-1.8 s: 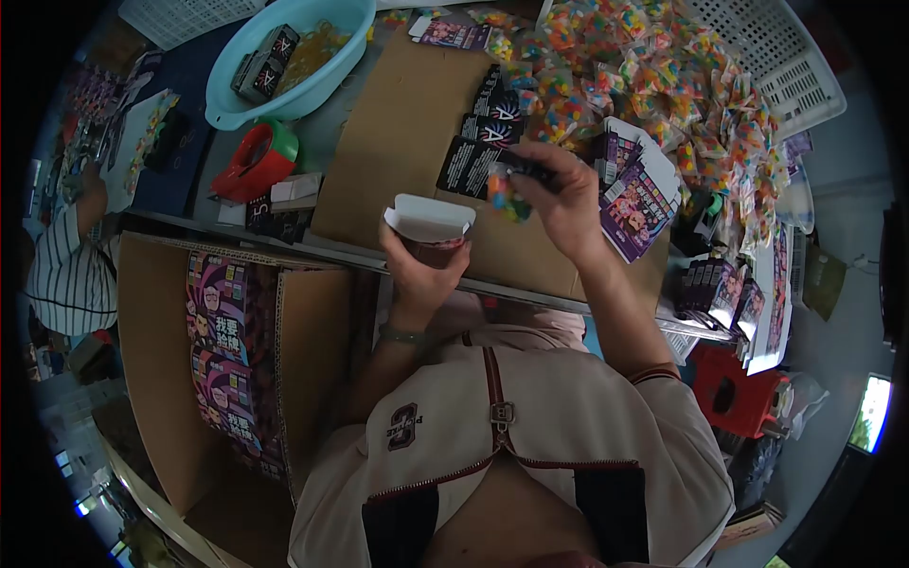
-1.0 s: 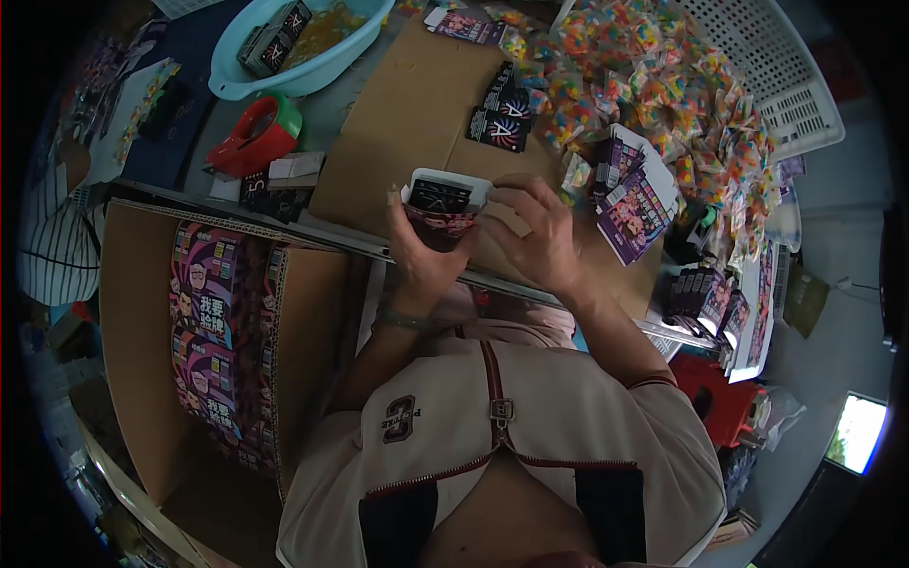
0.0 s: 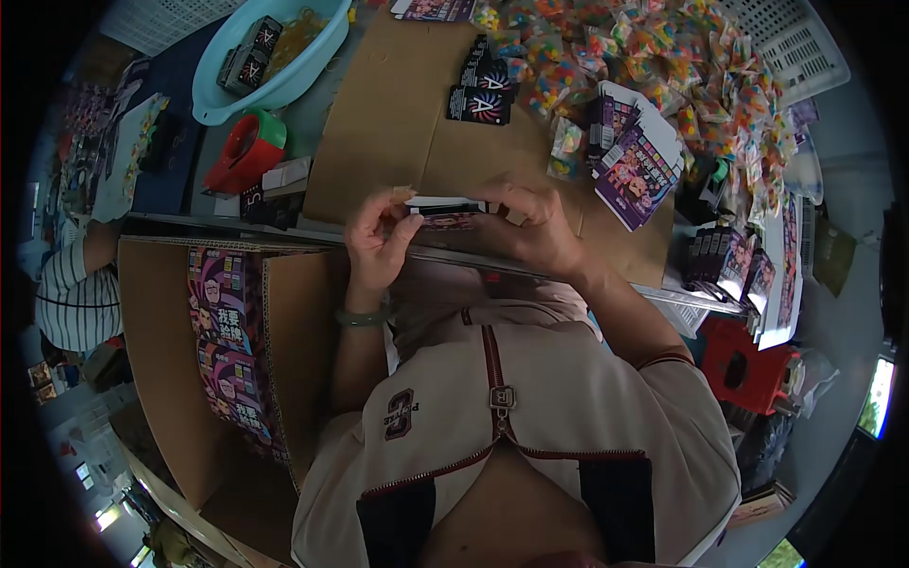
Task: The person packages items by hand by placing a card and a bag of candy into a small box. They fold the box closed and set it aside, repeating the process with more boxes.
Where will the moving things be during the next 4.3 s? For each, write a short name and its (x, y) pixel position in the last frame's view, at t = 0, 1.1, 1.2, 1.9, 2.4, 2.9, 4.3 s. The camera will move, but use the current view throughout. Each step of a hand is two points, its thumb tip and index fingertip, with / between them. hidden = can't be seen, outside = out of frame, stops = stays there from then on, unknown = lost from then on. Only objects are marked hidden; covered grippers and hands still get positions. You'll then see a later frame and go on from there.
small purple printed box: (446, 216) (520, 243) (551, 254) (642, 251) (691, 250) stops
small purple printed box: (635, 180) (635, 180) (635, 180) (636, 178) (595, 179) (560, 223) (516, 281)
left hand: (417, 216)/(408, 203) (490, 213)/(488, 203) (535, 225)/(536, 218) (571, 220)/(566, 200) (596, 206)/(593, 155) (577, 212)/(567, 192) (501, 256)/(496, 226)
right hand: (479, 221)/(474, 203) (500, 263)/(509, 208) (531, 267)/(552, 218) (650, 181)/(675, 161) (623, 162)/(634, 155) (648, 210)/(656, 194) (549, 257)/(563, 244)

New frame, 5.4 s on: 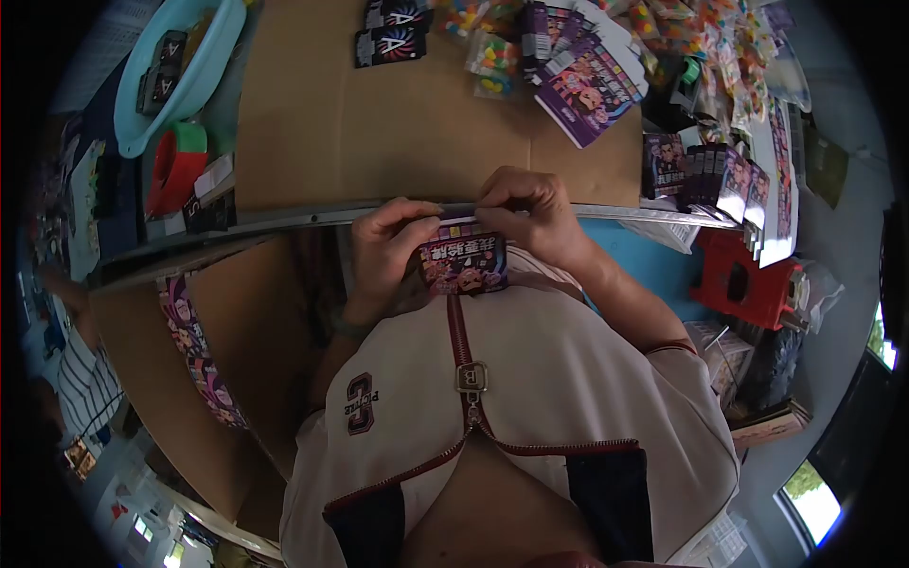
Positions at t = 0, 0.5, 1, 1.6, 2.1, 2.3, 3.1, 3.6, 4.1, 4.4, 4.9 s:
small purple printed box: (460, 258) (471, 256) (469, 238) (462, 244) (374, 187) (359, 181) (356, 180) (349, 180) (349, 181) (333, 174) (336, 161)
black printed card: (389, 45) (389, 45) (389, 45) (389, 45) (389, 45) (389, 45) (378, 45) (377, 83) (387, 67) (398, 98) (354, 128)
small bag of colorful candy: (493, 55) (493, 55) (493, 55) (493, 55) (493, 55) (493, 55) (396, 57) (388, 84) (407, 70) (401, 79) (383, 110)
left hand: (430, 223)/(436, 211) (434, 225)/(443, 214) (432, 202)/(440, 193) (430, 209)/(438, 201) (328, 185)/(327, 174) (407, 187)/(306, 166) (400, 182)/(311, 161) (393, 180)/(309, 159) (396, 183)/(308, 162) (384, 179)/(296, 156) (384, 162)/(289, 153)
right hand: (480, 219)/(482, 220) (496, 218)/(497, 218) (681, 174)/(682, 162) (480, 229)/(471, 202) (412, 190)/(382, 163) (387, 161)/(381, 151) (400, 43)/(386, 27) (389, 96)/(385, 66) (405, 67)/(403, 36) (384, 125)/(380, 97) (370, 117)/(367, 81)

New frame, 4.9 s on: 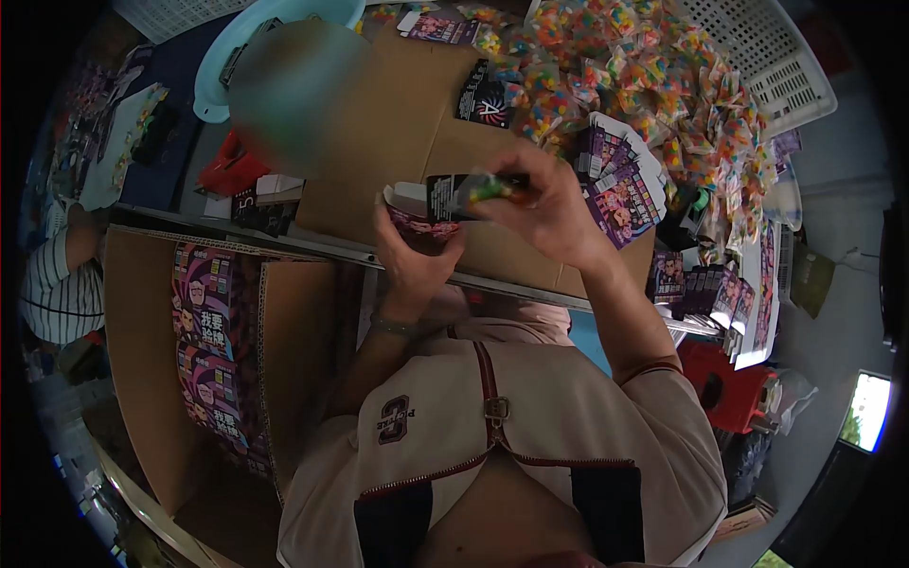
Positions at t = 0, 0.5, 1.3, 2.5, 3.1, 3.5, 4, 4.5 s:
small purple printed box: (422, 216) (429, 230) (448, 241) (453, 246) (560, 290) (668, 266) (669, 282) (669, 282)
small purple printed box: (623, 206) (623, 206) (623, 206) (623, 206) (623, 206) (623, 206) (616, 206) (588, 235)
black printed card: (460, 196) (433, 219) (448, 232) hidden hidden hidden hidden hidden
left hand: (459, 230)/(384, 193) (468, 242)/(390, 206) (421, 252)/(412, 238) (435, 252)/(437, 234) (550, 273)/(551, 272) (546, 263)/(540, 262) (573, 242)/(566, 210) (550, 248)/(550, 215)
right hand: (490, 194)/(496, 166) (469, 217)/(455, 181) (473, 241)/(468, 221) (475, 255)/(468, 235) (545, 306)/(566, 267) (656, 264)/(692, 246) (614, 213)/(646, 199) (603, 210)/(607, 208)

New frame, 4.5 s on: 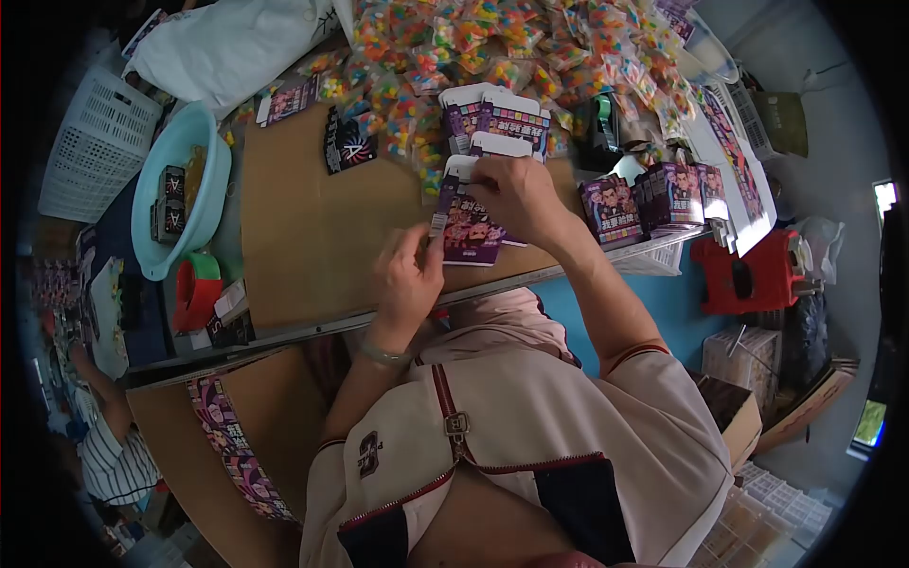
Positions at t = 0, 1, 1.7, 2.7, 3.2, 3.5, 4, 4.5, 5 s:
small purple printed box: (470, 220) (430, 328) (432, 340) (372, 325) (330, 279) stops
black printed card: (351, 151) (351, 151) (351, 151) (351, 151) (351, 151) (351, 151) (351, 151) (348, 147) (344, 197)
small bag of colorful candy: hidden hidden hidden hidden hidden hidden (369, 97) (359, 184) (353, 208)
left hand: (447, 249)/(431, 219) (393, 310)/(397, 302) (409, 326)/(405, 315) (330, 308)/(334, 301) (298, 308)/(292, 297) (352, 278)/(276, 285) (353, 280)/(293, 283) stops
right hand: (471, 188)/(478, 182) (446, 299)/(443, 288) (437, 314)/(433, 311) (394, 299)/(363, 284) (355, 290)/(325, 274) (346, 282)/(342, 267) (371, 124)/(367, 114) (345, 172)/(344, 143) (351, 210)/(342, 184)

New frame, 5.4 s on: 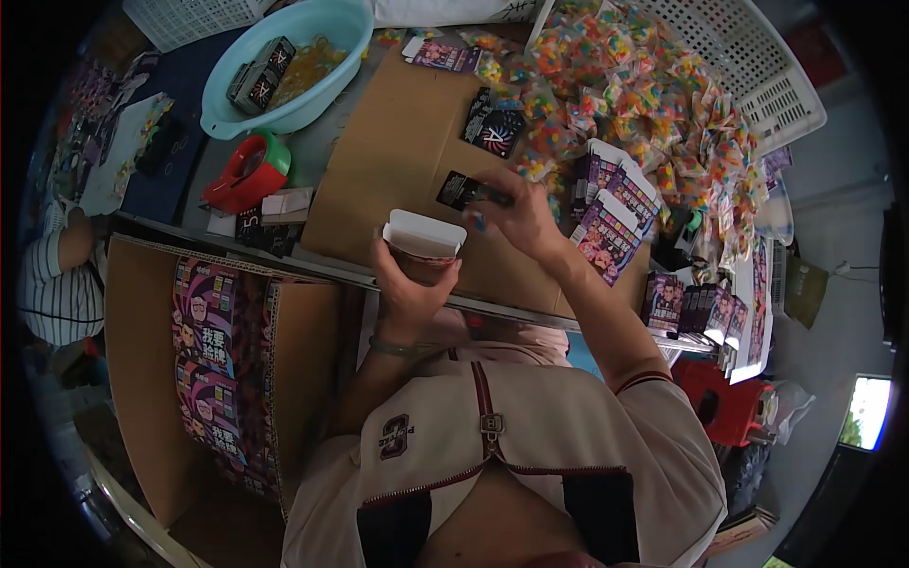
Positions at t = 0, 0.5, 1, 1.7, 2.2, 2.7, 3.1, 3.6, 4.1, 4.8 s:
small purple printed box: (422, 247) (419, 249) (419, 251) (425, 255) (425, 251) (422, 249) (424, 246) (430, 252) (432, 265) (434, 264)
black printed card: (467, 192) (462, 195) (451, 223) (418, 237) (423, 247) (417, 237) (429, 229) (430, 243) hidden hidden
small bag of colorful candy: (477, 217) hidden hidden hidden (424, 242) (415, 226) hidden hidden hidden hidden
left hand: (457, 264)/(388, 229) (453, 265)/(381, 226) (453, 265)/(380, 229) (457, 260)/(390, 225) (458, 262)/(390, 225) (458, 256)/(382, 225) (460, 258)/(378, 226) (420, 261)/(399, 245) (406, 263)/(401, 251) (415, 265)/(415, 250)
right hand: (481, 206)/(476, 180) (465, 225)/(480, 187) (454, 244)/(469, 216) (424, 211)/(417, 204) (422, 232)/(406, 208) (443, 239)/(423, 229) (456, 246)/(450, 220) (457, 256)/(461, 236) (464, 265)/(459, 246) (455, 273)/(453, 261)

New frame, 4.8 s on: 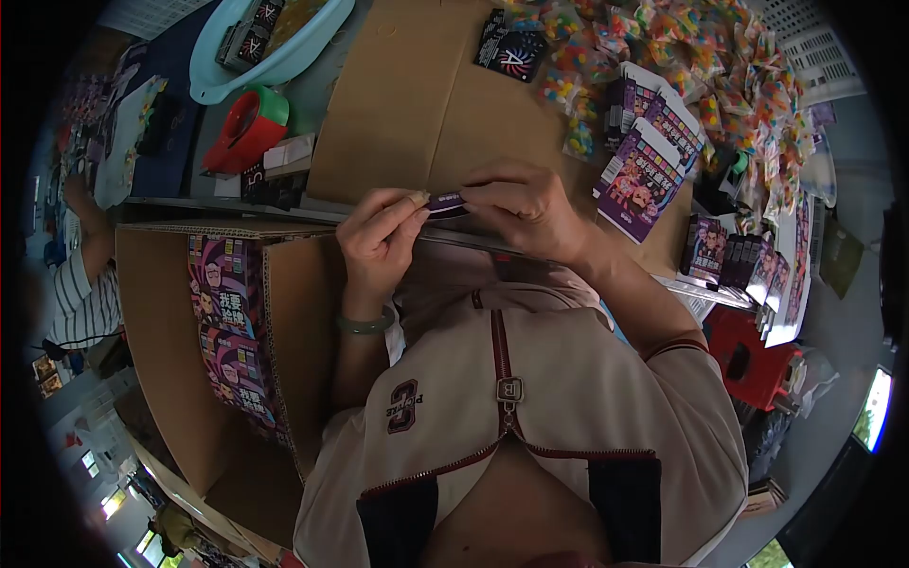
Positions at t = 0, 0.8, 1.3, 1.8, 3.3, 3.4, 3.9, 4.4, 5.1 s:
small purple printed box: (446, 204) (699, 231) (714, 250) stops
small purple printed box: (641, 180) (641, 180) (641, 183) (609, 213) (512, 289) (512, 289) (510, 289) (463, 207) (439, 195)
left hand: (423, 207)/(420, 190) (599, 216)/(598, 208) (606, 199)/(596, 166) (604, 210)/(609, 156) (500, 266)/(490, 257) (501, 265)/(491, 255) (494, 265)/(501, 254) (414, 202)/(401, 175) (477, 205)/(385, 169)
right hand: (470, 214)/(467, 200) (688, 238)/(719, 212) (664, 188)/(687, 164) (620, 187)/(630, 175) (540, 272)/(538, 262) (537, 269)/(537, 262) (543, 269)/(536, 258) (505, 233)/(493, 199) (570, 136)/(560, 127)

